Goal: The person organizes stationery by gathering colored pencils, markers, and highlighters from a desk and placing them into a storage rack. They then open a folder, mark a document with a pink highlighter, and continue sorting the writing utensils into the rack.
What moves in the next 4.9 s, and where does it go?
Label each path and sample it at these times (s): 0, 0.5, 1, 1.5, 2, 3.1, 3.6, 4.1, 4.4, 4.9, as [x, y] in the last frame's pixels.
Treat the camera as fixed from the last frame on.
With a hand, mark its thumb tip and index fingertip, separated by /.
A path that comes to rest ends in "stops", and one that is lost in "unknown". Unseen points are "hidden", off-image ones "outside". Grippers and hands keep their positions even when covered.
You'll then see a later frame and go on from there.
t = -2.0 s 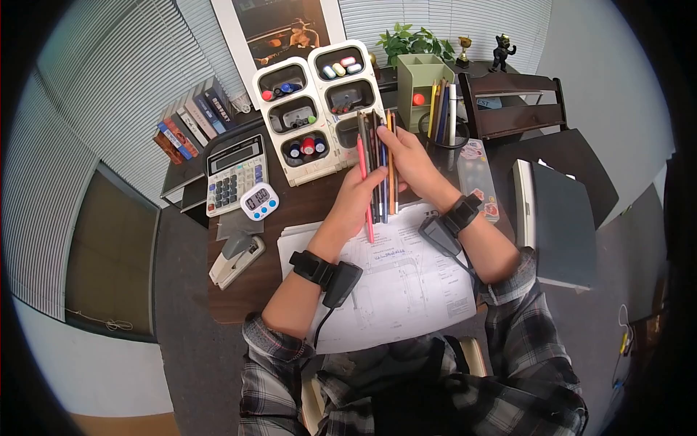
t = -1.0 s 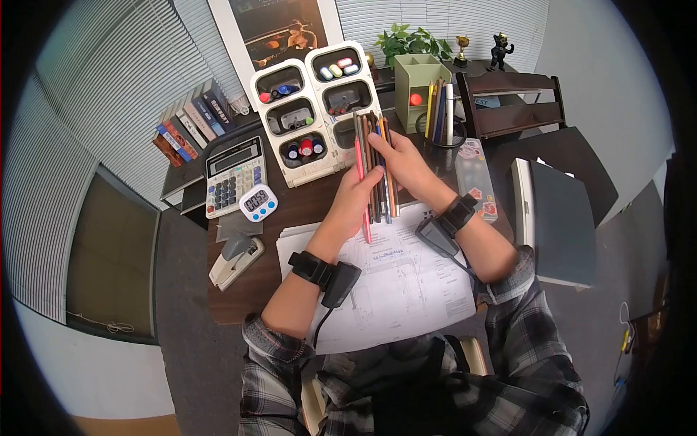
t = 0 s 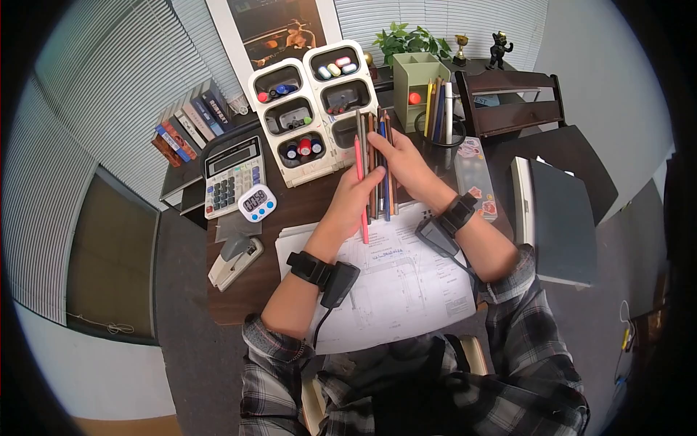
bundle of assorted colored pencils: [376, 169] [375, 169] [375, 172] [373, 173] [373, 175] [368, 173] [363, 169] stops
right hand: [369, 131]/[366, 138] [365, 137]/[363, 141] [363, 143]/[361, 148] [363, 141]/[356, 153] [363, 143]/[352, 150] [366, 140]/[349, 156] [364, 141]/[353, 154] [366, 139]/[357, 155] stops

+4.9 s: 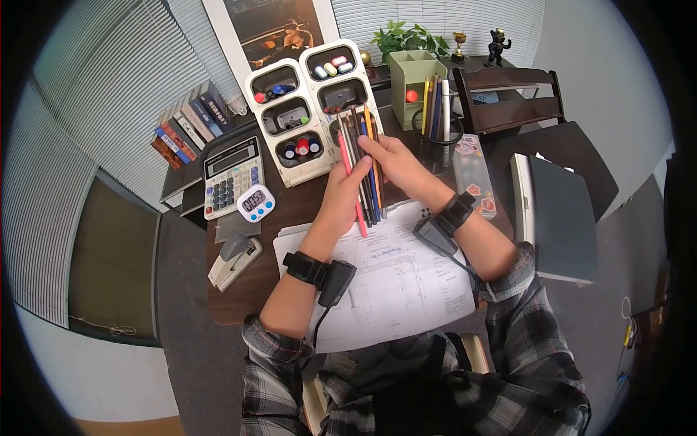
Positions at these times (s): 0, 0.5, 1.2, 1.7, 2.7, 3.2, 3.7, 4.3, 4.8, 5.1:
bundle of assorted colored pencils: [362, 168] [358, 167] [364, 167] [365, 169] [367, 170] [366, 169] [365, 170] [362, 170] [312, 152] [314, 152]
left hand: [368, 158]/[376, 156] [367, 158]/[373, 153] [369, 160]/[375, 154] [369, 163]/[377, 159] [374, 165]/[381, 156] [376, 167]/[384, 157] [378, 168]/[384, 159] [384, 175]/[386, 165] [322, 138]/[325, 126] [322, 138]/[327, 134]
right hand: [362, 138]/[358, 157] [361, 139]/[359, 157] [362, 137]/[354, 152] [357, 145]/[353, 157] [356, 147]/[352, 156] [354, 151]/[355, 163] [354, 151]/[356, 165] [356, 148]/[357, 170] [346, 183]/[339, 191] [344, 190]/[340, 198]

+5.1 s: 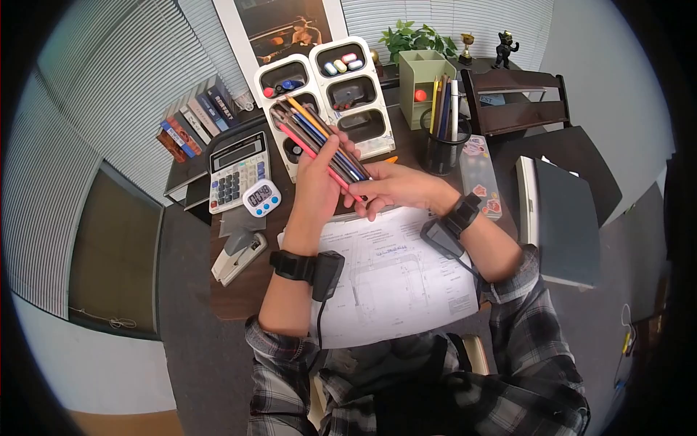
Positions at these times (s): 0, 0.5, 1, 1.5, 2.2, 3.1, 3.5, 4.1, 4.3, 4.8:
bundle of assorted colored pencils: [322, 147] [308, 160] [315, 158] [314, 157] [331, 155] [366, 167] [365, 168] [362, 166] [358, 165] [336, 160]
left hand: [331, 134]/[336, 130] [301, 129]/[312, 153] [321, 131]/[328, 157] [320, 131]/[328, 158] [329, 131]/[343, 152] [376, 153]/[389, 158] [376, 155]/[384, 154] [373, 152]/[385, 151] [370, 152]/[382, 154] [344, 137]/[348, 166]
right hand: [352, 187]/[347, 195] [355, 214]/[349, 212] [354, 212]/[347, 215] [354, 207]/[349, 226] [362, 191]/[353, 199] [375, 134]/[376, 162] [374, 133]/[369, 153] [381, 127]/[374, 143] [403, 114]/[391, 129] [371, 133]/[374, 148]

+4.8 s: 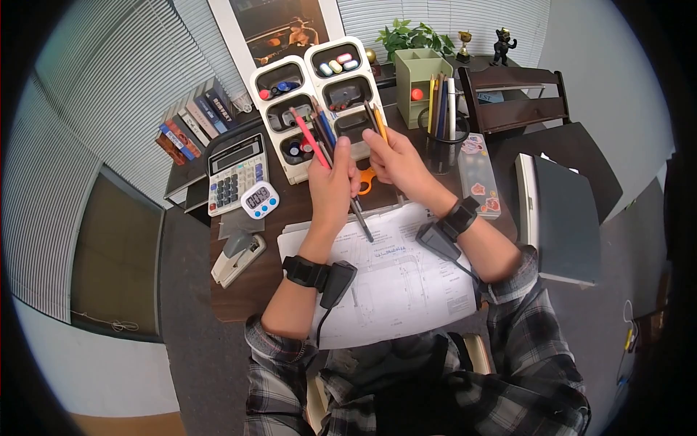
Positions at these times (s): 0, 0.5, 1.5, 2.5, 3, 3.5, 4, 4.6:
bundle of assorted colored pencils: [332, 161] [353, 161] [299, 159] [361, 163] stops
left hand: [340, 138]/[345, 167] [368, 148]/[370, 158] [296, 134]/[312, 151] [373, 154]/[386, 167] [375, 155]/[388, 156] [377, 158]/[389, 158] [376, 158]/[388, 169] [375, 156]/[389, 161]
right hand: [367, 134]/[370, 149] [363, 135]/[361, 148] [346, 194]/[350, 187] [367, 136]/[370, 149] [387, 118]/[381, 139] [369, 132]/[374, 146] [368, 134]/[373, 145] [380, 125]/[379, 133]

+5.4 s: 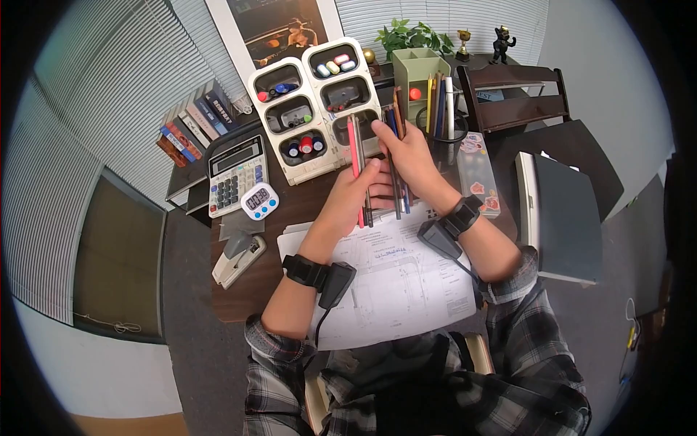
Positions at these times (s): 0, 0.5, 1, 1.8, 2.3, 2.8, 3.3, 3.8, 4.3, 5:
bundle of assorted colored pencils: [368, 168] [373, 168] [376, 167] [377, 168] [381, 167] [378, 169] [358, 157] stops
left hand: [377, 160]/[391, 170] [374, 156]/[387, 174] [375, 158]/[384, 176] [381, 159]/[389, 176] [389, 178]/[394, 176] [396, 178]/[398, 175] [377, 156]/[377, 171] stops
right hand: [378, 124]/[380, 135] [369, 133]/[379, 152] [370, 129]/[368, 136] [368, 131]/[363, 137] [366, 131]/[361, 146] [357, 142]/[350, 156] [416, 100]/[426, 101] [429, 100]/[452, 90] [423, 96]/[458, 94] [422, 106]/[453, 94]

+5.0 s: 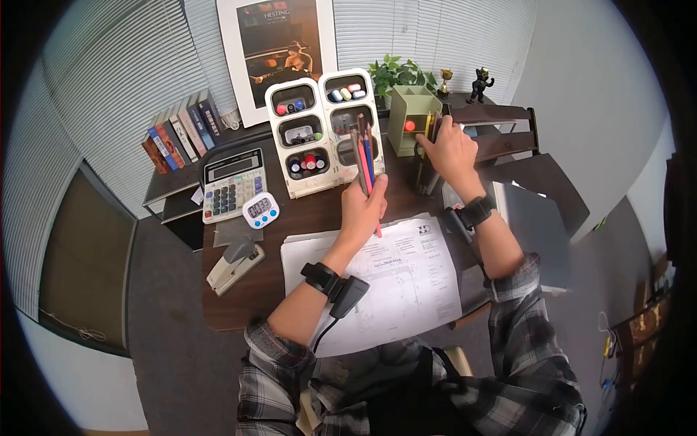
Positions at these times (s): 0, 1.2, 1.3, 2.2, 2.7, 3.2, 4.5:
bundle of assorted colored pencils: [367, 174] [367, 175] [366, 175] [353, 171] [352, 170] [363, 176] [345, 177]
bunch of yellow and dark pencils: [430, 137] [428, 139] [429, 137] [442, 118] [447, 114] [386, 167] [360, 172]
left hand: [383, 175]/[382, 189] [383, 176]/[381, 190] [383, 176]/[380, 190] [378, 168]/[373, 186] [376, 167]/[371, 185] [388, 178]/[379, 180] [372, 168]/[375, 172]
right hand: [419, 136]/[446, 128] [421, 131]/[438, 123] [423, 127]/[438, 120] [443, 81]/[457, 86] [452, 78]/[464, 85] [372, 130]/[375, 135] [370, 144]/[372, 142]

